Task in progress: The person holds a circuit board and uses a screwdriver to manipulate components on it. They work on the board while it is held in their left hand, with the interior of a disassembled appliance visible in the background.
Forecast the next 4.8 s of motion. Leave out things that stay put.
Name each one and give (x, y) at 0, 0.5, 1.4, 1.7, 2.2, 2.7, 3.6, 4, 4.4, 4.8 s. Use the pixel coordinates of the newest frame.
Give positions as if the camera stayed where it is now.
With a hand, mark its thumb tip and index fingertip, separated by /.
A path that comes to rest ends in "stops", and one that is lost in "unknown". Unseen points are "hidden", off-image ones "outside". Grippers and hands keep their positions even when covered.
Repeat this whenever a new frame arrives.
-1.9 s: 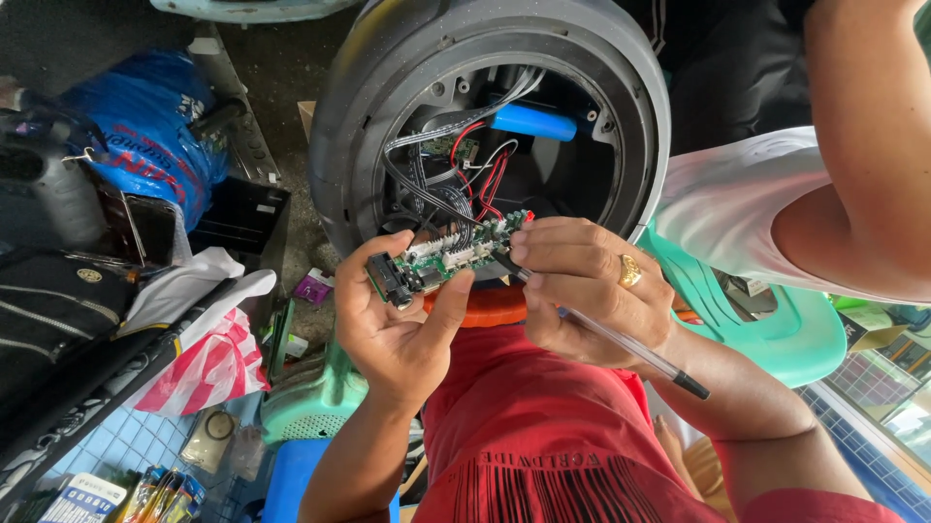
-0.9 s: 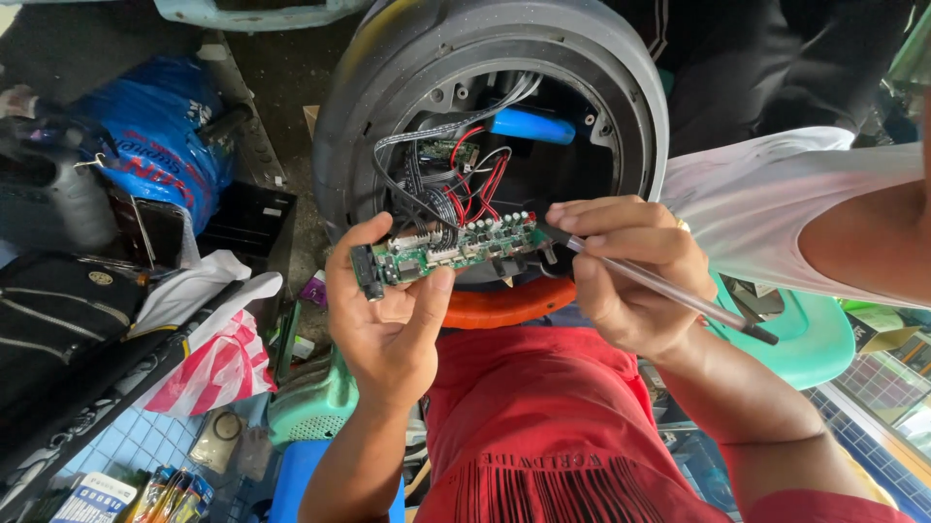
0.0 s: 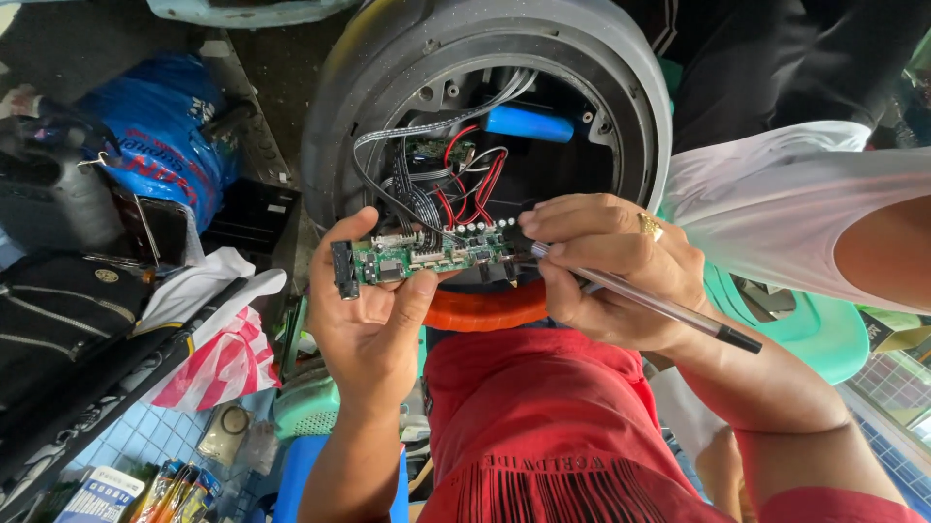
green circuit board: (436, 254) (435, 256) (434, 257) (434, 256) (435, 257) (435, 257) (435, 256) (438, 256) (442, 245) (460, 258)
clear pen-like tool with black ends: (639, 296) (632, 291) (621, 294) (622, 293) (626, 294) (624, 295) (621, 294) (692, 196) (650, 244) (656, 223)
left hand: (428, 278)/(376, 220) (428, 280)/(379, 233) (429, 283)/(378, 236) (429, 283)/(378, 235) (430, 282)/(377, 236) (430, 281)/(377, 237) (431, 281)/(380, 236) (423, 278)/(377, 235) (424, 268)/(366, 207) (497, 277)/(386, 221)
right hand: (541, 258)/(558, 257) (535, 256)/(546, 255) (528, 253)/(534, 258) (530, 255)/(534, 257) (533, 252)/(540, 255) (530, 253)/(537, 257) (531, 259)/(534, 255) (610, 197)/(613, 168) (584, 241)/(584, 219) (593, 237)/(583, 211)

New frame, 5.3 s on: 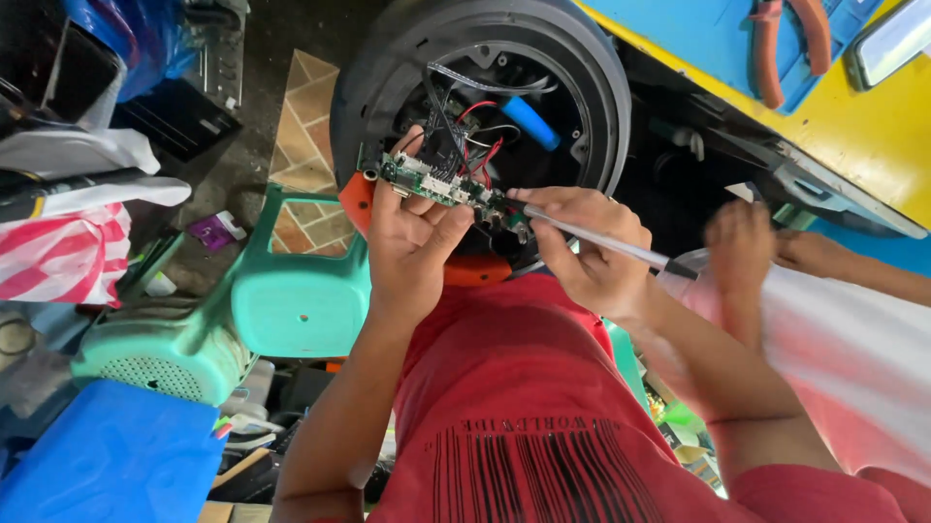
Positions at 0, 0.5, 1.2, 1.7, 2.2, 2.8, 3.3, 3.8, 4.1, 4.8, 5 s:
clear pen-like tool with black ends: (598, 238) (586, 252) (576, 249) (578, 243) (579, 244) (578, 236) (582, 239) (581, 243) (580, 240) (706, 115) (686, 128)
left hand: (465, 210)/(415, 136) (469, 211)/(417, 127) (473, 221)/(425, 139) (468, 222)/(427, 142) (470, 221)/(425, 141) (470, 223)/(426, 138) (471, 223)/(427, 137) (472, 222)/(426, 136) (475, 223)/(428, 139) (466, 219)/(420, 184) (471, 223)/(416, 156)
right hand: (533, 224)/(552, 204) (518, 235)/(527, 219) (519, 235)/(526, 221) (520, 232)/(525, 217) (519, 230)/(527, 215) (512, 231)/(522, 214) (517, 229)/(528, 214) (518, 231)/(528, 214) (515, 233)/(526, 214) (668, 120)/(669, 109) (649, 133)/(650, 124)

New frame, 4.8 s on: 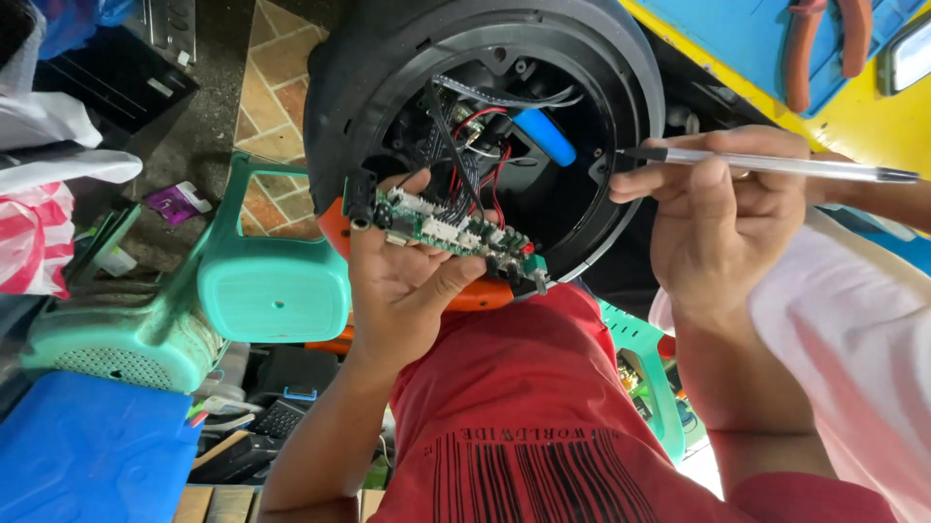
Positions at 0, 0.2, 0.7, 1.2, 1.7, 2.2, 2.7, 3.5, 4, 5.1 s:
green circuit board: (444, 234) (445, 231) (446, 229) (447, 231) (450, 231) (452, 230) (446, 227) (451, 229) (463, 238) (460, 239)
clear pen-like tool with black ends: (765, 164) (733, 169) (678, 264) (641, 285) (637, 303) (634, 300) (722, 232) (669, 248) (659, 278) (639, 290)
left hand: (470, 260)/(415, 218) (475, 263)/(411, 186) (480, 265)/(429, 179) (481, 266)/(434, 178) (484, 265)/(435, 177) (483, 265)/(438, 177) (472, 255)/(429, 165) (476, 258)/(434, 161) (487, 272)/(450, 171) (485, 274)/(446, 174)
right hand: (718, 166)/(718, 149) (688, 172)/(689, 157) (597, 260)/(600, 245) (567, 290)/(570, 256) (561, 300)/(569, 265) (560, 296)/(567, 262) (634, 222)/(617, 212) (603, 241)/(622, 224) (584, 264)/(604, 252) (566, 275)/(577, 260)

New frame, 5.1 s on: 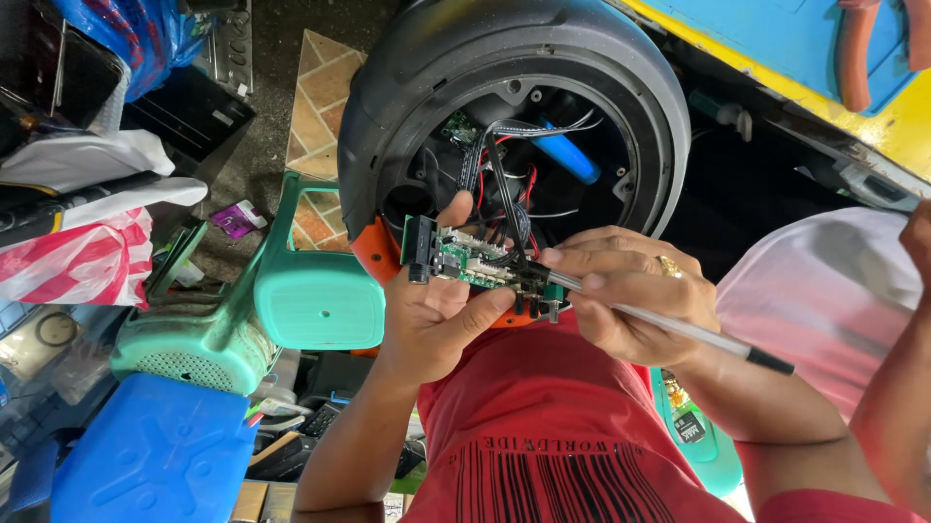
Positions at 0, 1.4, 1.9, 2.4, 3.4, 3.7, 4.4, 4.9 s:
green circuit board: (480, 264) (456, 257) (481, 262) (487, 261) (480, 257) stops
clear pen-like tool with black ends: (655, 318) (689, 280) (743, 266) (704, 308) (645, 362) (635, 361) (627, 362) (625, 363)
left hand: (504, 298)/(466, 202) (475, 269)/(436, 180) (478, 277)/(458, 197) (485, 287)/(458, 197) (502, 287)/(473, 218) stops
right hand: (581, 302)/(591, 287) (618, 285)/(630, 263) (672, 259)/(692, 242) (625, 298)/(631, 273) (572, 328)/(587, 311) (564, 320)/(579, 308) (561, 307)/(574, 308) (569, 317)/(574, 308)

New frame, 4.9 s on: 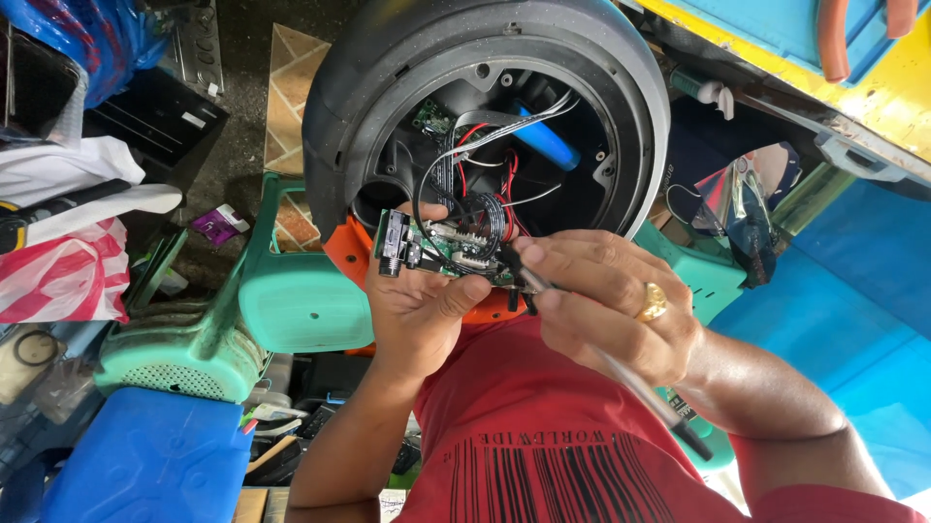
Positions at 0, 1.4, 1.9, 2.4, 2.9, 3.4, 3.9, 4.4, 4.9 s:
right hand: (547, 312)/(552, 303) (536, 297)/(546, 296) (538, 306)/(550, 299) (542, 295)/(551, 297) stops

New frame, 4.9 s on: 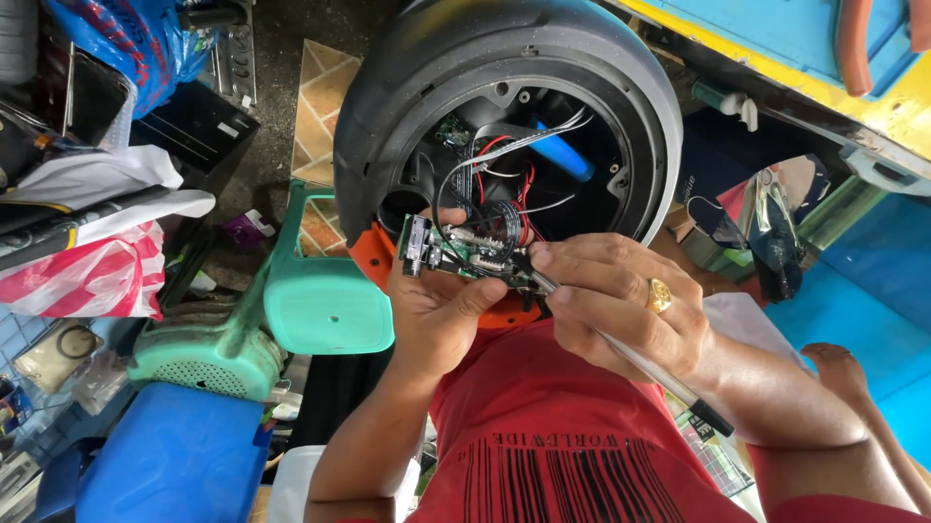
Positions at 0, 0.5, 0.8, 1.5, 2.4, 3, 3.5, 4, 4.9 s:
clear pen-like tool with black ends: (626, 350) (623, 350) (622, 351) (652, 348) (643, 353) (639, 352) stops
right hand: (551, 298)/(566, 295) (550, 298)/(566, 296) (548, 298)/(564, 297) (572, 307)/(592, 298) (569, 305)/(585, 299) (560, 302)/(580, 301) stops

